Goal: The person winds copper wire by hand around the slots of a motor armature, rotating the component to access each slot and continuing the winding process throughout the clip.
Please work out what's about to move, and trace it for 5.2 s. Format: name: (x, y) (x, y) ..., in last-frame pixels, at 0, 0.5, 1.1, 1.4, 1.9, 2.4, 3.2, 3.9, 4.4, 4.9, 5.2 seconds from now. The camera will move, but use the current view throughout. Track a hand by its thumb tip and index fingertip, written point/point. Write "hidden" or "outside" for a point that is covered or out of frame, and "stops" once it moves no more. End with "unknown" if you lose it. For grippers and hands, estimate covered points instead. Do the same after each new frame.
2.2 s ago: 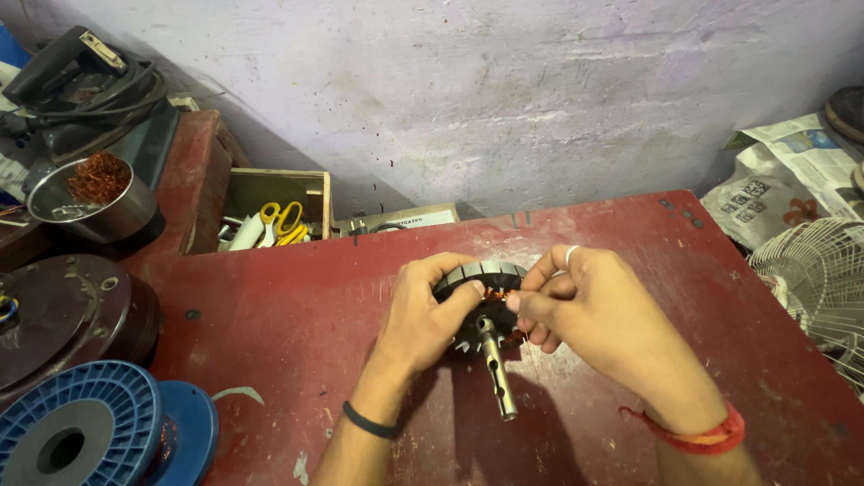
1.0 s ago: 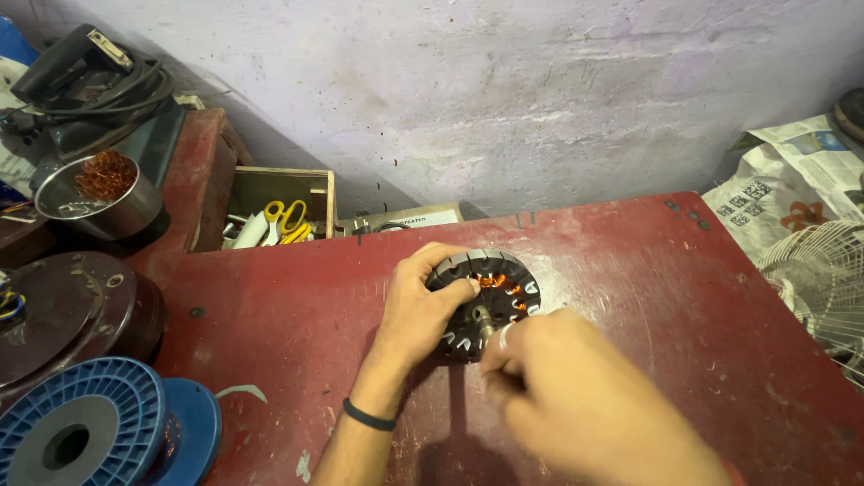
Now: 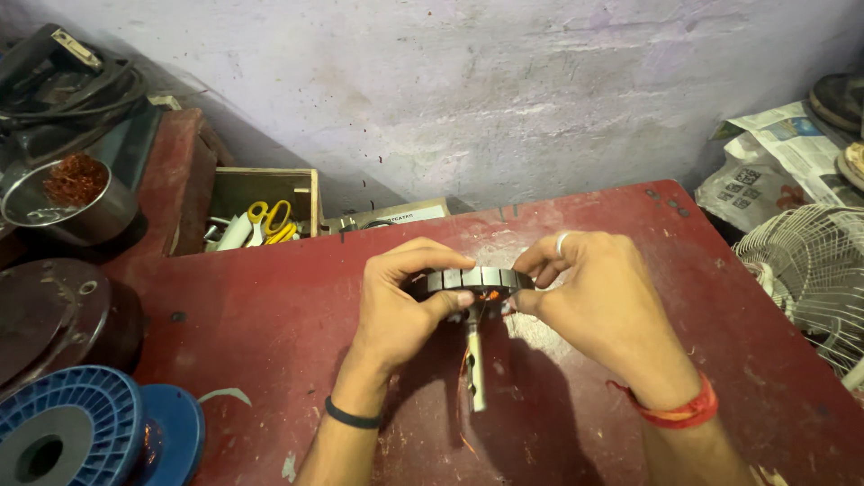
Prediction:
slotted motor armature with steel shaft: (475, 289) (468, 303) (484, 322) (486, 325) (484, 326) (484, 326) (493, 282) (496, 267) (495, 276) stops
thin copper wire strand: (462, 378) (479, 301) (491, 312) (492, 317) (495, 316) (492, 316) (504, 340) (524, 368) (484, 324) (517, 251) (507, 255)
left hand: (466, 301)/(469, 269) (452, 301)/(464, 248) (462, 326)/(486, 275) (461, 330)/(486, 284) (470, 328)/(489, 285) (462, 328)/(488, 285) (476, 293)/(462, 255) (459, 281)/(494, 231) (475, 274)/(488, 224) (479, 272)/(488, 238) (473, 272)/(494, 237)
right hand: (514, 296)/(521, 269) (490, 313)/(492, 312) (500, 314)/(496, 322) (502, 320)/(500, 321) (503, 320)/(499, 326) (502, 320)/(508, 332) (532, 265)/(522, 253) (497, 309)/(499, 300) (494, 352)/(490, 346) (527, 238)/(526, 257) (516, 246)/(518, 250)

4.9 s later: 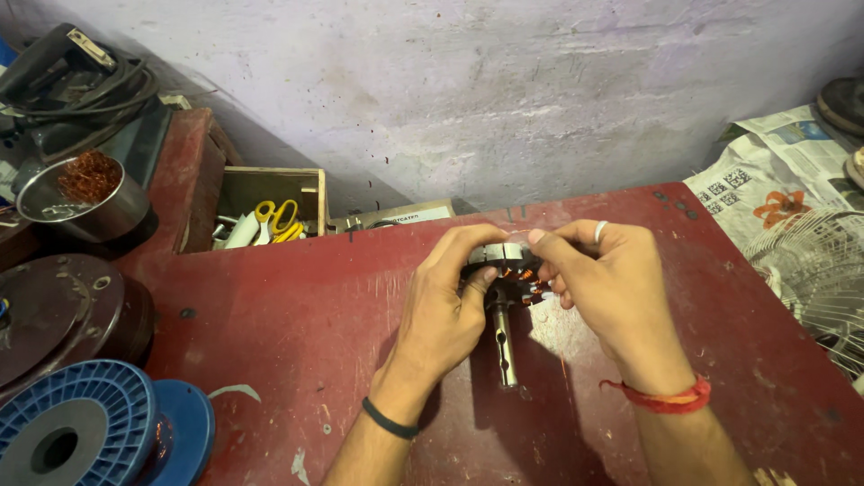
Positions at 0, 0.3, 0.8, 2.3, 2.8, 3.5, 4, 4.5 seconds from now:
slotted motor armature with steel shaft: (502, 274) (501, 275) (494, 276) (510, 297) (514, 298) (519, 308) (527, 311) (527, 308)
thin copper wire strand: (527, 250) (517, 254) (516, 277) (562, 371) (563, 372) (537, 300) stops
left hand: (489, 270)/(498, 236) (483, 270)/(505, 235) (497, 277)/(494, 237) (507, 282)/(506, 280) (520, 293)/(515, 270) (499, 290)/(503, 241) (527, 311)/(532, 253) (521, 298)/(524, 248)
right hand: (537, 237)/(535, 255) (526, 244)/(528, 249) (522, 273)/(536, 281) (549, 279)/(534, 271) (555, 289)/(529, 278) (549, 302)/(563, 297) (564, 295)/(539, 278) (554, 303)/(534, 294)

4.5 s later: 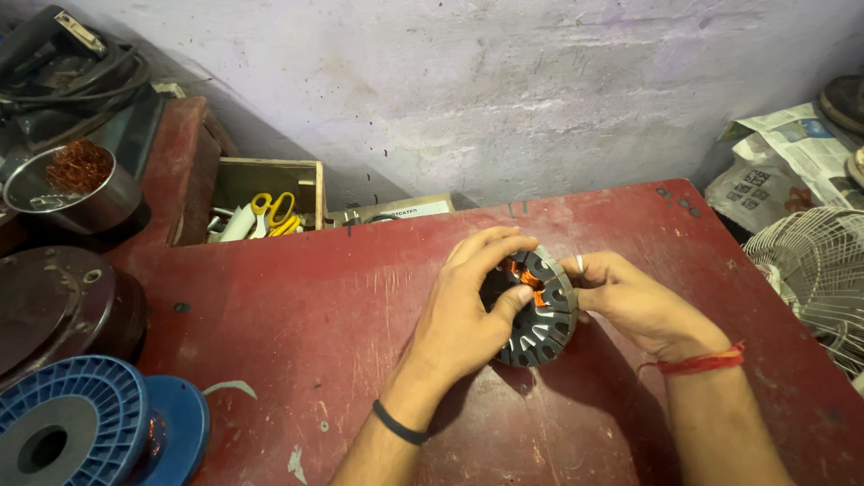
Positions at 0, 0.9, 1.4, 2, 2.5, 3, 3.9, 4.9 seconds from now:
slotted motor armature with steel shaft: (529, 306) (523, 305) (521, 299) (507, 277) (487, 260) (480, 257) (483, 277) (492, 277)
thin copper wire strand: (539, 297) (526, 279) (531, 285) (554, 365) (487, 288) (497, 275) (498, 272) (548, 338)
left hand: (524, 296)/(529, 245) (532, 298)/(523, 243) (521, 287)/(517, 231) (510, 284)/(508, 238) (468, 249)/(486, 218) (486, 269)/(482, 225) (508, 275)/(500, 240) (492, 287)/(504, 252)
right hand: (556, 301)/(536, 292) (543, 294)/(525, 287) (545, 287)/(530, 283) (538, 294)/(524, 299) (489, 326)/(486, 327) (511, 288)/(508, 286) (508, 279)/(503, 273) (530, 253)/(527, 247)

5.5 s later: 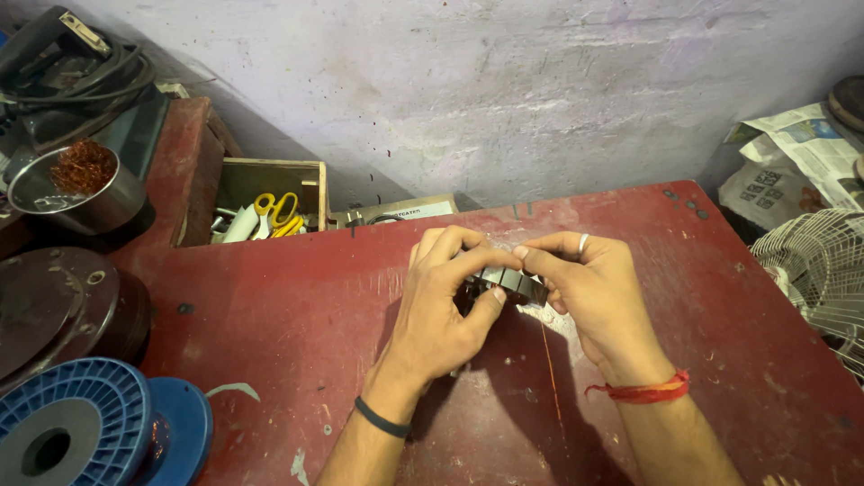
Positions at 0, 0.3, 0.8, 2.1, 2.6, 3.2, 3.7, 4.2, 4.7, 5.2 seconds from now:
slotted motor armature with steel shaft: (502, 285) (485, 273) (483, 265) (481, 270) (501, 291) (486, 290) (465, 296) (467, 303) (483, 322) (484, 324)
thin copper wire strand: (547, 348) (517, 338) (518, 350) (490, 284) (524, 321) (487, 354) (471, 345) (445, 370) (457, 368) (458, 368)
left hand: (499, 297)/(512, 261) (475, 272)/(478, 246) (475, 269)/(474, 237) (483, 284)/(476, 247) (487, 308)/(511, 268) (474, 305)/(489, 274) (449, 314)/(475, 283) (447, 277)/(461, 228) (473, 284)/(491, 267) (477, 286)/(492, 274)
right hand: (526, 253)/(522, 256) (526, 247)/(525, 244) (496, 302)/(501, 307) (501, 290)/(500, 278) (542, 338)/(523, 338) (489, 429)/(512, 416) (510, 319)/(504, 284) (496, 332)/(491, 314) (506, 310)/(494, 312) (504, 314)/(500, 318)

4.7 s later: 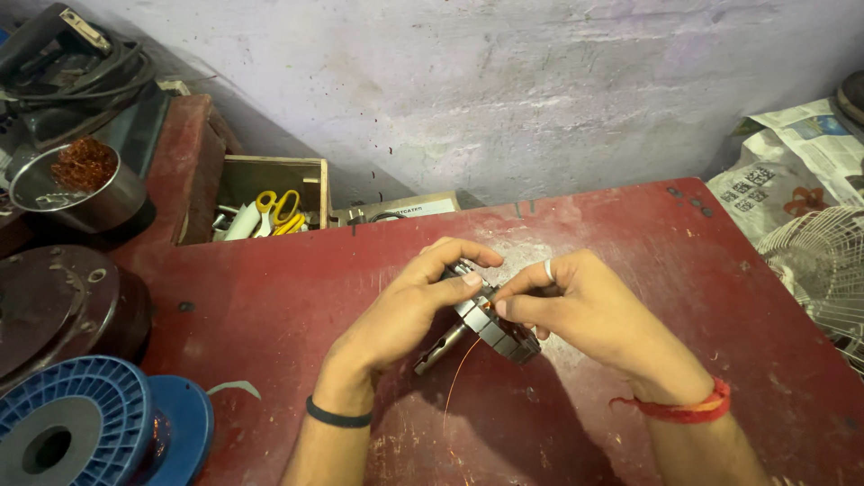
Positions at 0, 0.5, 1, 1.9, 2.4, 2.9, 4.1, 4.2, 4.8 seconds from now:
slotted motor armature with steel shaft: (486, 321) (487, 323) (473, 308) (484, 258) (497, 255) (497, 255) (499, 258) stops
thin copper wire strand: (459, 367) (460, 367) (452, 354) (504, 320) (522, 351) (521, 352) (531, 367) (532, 367) (485, 303)
left hand: (475, 282)/(493, 266) (480, 285)/(495, 272) (447, 254)/(462, 276) (463, 241)/(472, 216) (482, 255)/(484, 210) (491, 264)/(488, 212) (496, 262)/(474, 227) (496, 262)/(480, 229) (481, 263)/(466, 230)
right hand: (508, 309)/(496, 310) (507, 313)/(503, 316) (510, 301)/(494, 295) (513, 267)/(531, 252) (506, 268)/(512, 264) (505, 258)/(513, 262) (513, 290)/(513, 284) (511, 292)/(514, 291) (502, 361)/(491, 358)

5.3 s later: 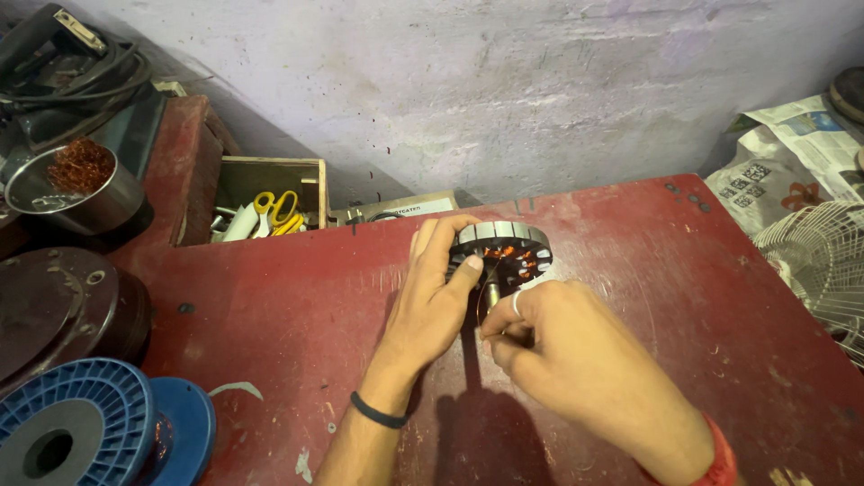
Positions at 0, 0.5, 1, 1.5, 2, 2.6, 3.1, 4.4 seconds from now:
slotted motor armature with steel shaft: (498, 258) (493, 273) (502, 280) (510, 289) (500, 293) (487, 256) (489, 253) (497, 290)
thin copper wire strand: (479, 305) (509, 272) (543, 294) (559, 354) (544, 352) (506, 306) (522, 325) (504, 263)
left hand: (477, 262)/(477, 227) (496, 282)/(498, 246) (513, 282)/(506, 257) (515, 289)/(525, 262) (499, 307)/(502, 273) (485, 254)/(473, 228) (485, 254)/(480, 218) (494, 256)/(488, 239)
right hand: (501, 346)/(488, 329) (527, 274)/(525, 263) (536, 255)/(534, 260) (536, 253)/(533, 257) (524, 263)/(522, 269) (512, 290)/(518, 279) (524, 259)/(536, 242) (518, 257)/(518, 246)

